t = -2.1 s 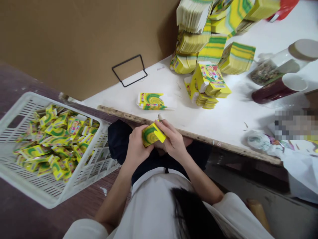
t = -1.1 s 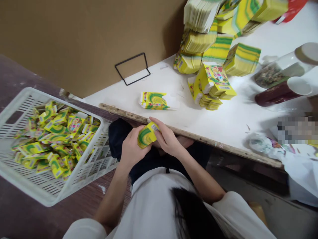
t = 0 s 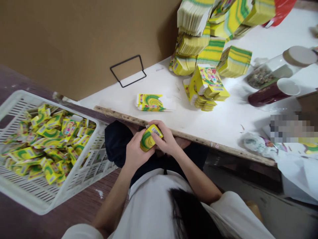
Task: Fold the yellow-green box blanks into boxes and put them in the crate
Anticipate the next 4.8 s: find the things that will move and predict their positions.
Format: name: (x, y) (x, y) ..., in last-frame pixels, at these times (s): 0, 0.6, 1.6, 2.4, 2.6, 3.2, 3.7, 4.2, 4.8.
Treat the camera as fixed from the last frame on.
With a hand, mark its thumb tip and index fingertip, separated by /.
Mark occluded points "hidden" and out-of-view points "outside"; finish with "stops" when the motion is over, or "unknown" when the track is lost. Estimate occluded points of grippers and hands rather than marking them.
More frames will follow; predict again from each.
yellow-green carton: (151, 102) (150, 102) (136, 147) (136, 138) (143, 141) (153, 142) (151, 142) (151, 142) (84, 133)
left hand: (155, 145)/(149, 131) (84, 135)/(99, 130) (139, 149)/(140, 131) (128, 141)/(136, 134) (135, 139)/(136, 136) (159, 153)/(151, 133) (156, 152)/(148, 131) (152, 149)/(151, 134) (103, 142)/(99, 131)
right hand: (151, 134)/(150, 123) (158, 104)/(160, 101) (145, 144)/(154, 142) (146, 145)/(149, 140) (155, 141)/(157, 143) (158, 144)/(167, 120) (154, 145)/(147, 129) (155, 150)/(152, 141) (148, 129)/(149, 116)

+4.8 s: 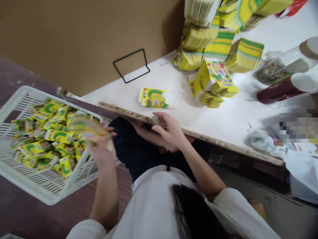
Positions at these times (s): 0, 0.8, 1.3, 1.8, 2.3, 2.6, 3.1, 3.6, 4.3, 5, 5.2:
yellow-green carton: (155, 98) (141, 111) (129, 135) (138, 137) (141, 129) (147, 129) (146, 133) (143, 139) (164, 142) (155, 136) (158, 137)
left hand: (107, 138)/(102, 126) (132, 127)/(139, 121) (123, 137)/(129, 123) (129, 135)/(138, 126) (138, 134)/(139, 125) (141, 133)/(144, 131) (139, 131)/(141, 131) (113, 133)/(123, 122) (166, 149)/(159, 132) (156, 144)/(153, 130) (157, 143)/(155, 129)
right hand: (152, 125)/(153, 112) (154, 117)/(157, 112) (148, 145)/(150, 134) (144, 145)/(150, 137) (149, 138)/(150, 131) (154, 134)/(153, 130) (152, 137)/(153, 137) (160, 142)/(153, 140) (159, 137)/(153, 123) (160, 144)/(154, 135) (160, 146)/(157, 131)

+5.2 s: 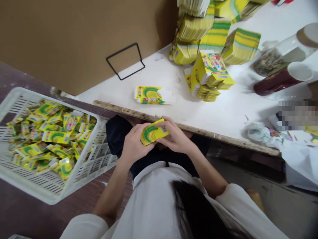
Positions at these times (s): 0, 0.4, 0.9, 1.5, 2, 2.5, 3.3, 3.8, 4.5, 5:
yellow-green carton: (155, 132) (149, 131) (50, 130) stops
yellow-green carton: (151, 95) (151, 95) (149, 95) (131, 127) (131, 129) (127, 134) (149, 134) (158, 138) (151, 134) (150, 132)
left hand: (155, 139)/(151, 125) (151, 138)/(143, 125) (106, 128)/(109, 126) (126, 124)/(130, 114) (128, 130)/(135, 117) (110, 135)/(128, 126) (156, 148)/(148, 126) (160, 145)/(155, 131) (155, 142)/(148, 127) (155, 140)/(145, 121)
right hand: (157, 141)/(154, 127) (154, 132)/(155, 112) (157, 97)/(158, 95) (145, 131)/(148, 127) (147, 135)/(149, 132) (135, 156)/(139, 138) (152, 137)/(148, 128) (154, 136)/(148, 121) (156, 140)/(150, 131) (155, 140)/(150, 132)

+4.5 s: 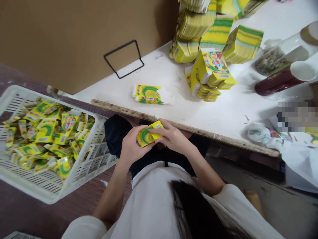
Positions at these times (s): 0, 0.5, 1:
left hand: (154, 142)/(147, 127) (154, 140)/(144, 121) (155, 141)/(145, 121)

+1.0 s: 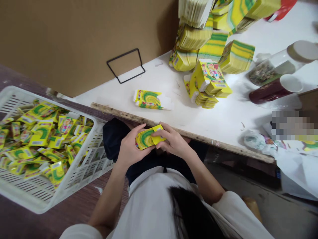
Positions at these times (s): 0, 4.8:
yellow-green carton: (150, 100) (143, 130)
left hand: (154, 146)/(145, 126) (152, 138)/(140, 125)
right hand: (154, 148)/(151, 135) (148, 134)/(155, 111)

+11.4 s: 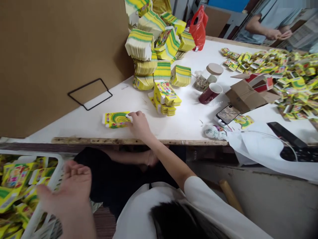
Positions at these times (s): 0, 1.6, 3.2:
yellow-green carton: (118, 119) (99, 156) (119, 160)
right hand: (128, 123)/(129, 118) (116, 154)/(113, 149) (121, 165)/(119, 161)

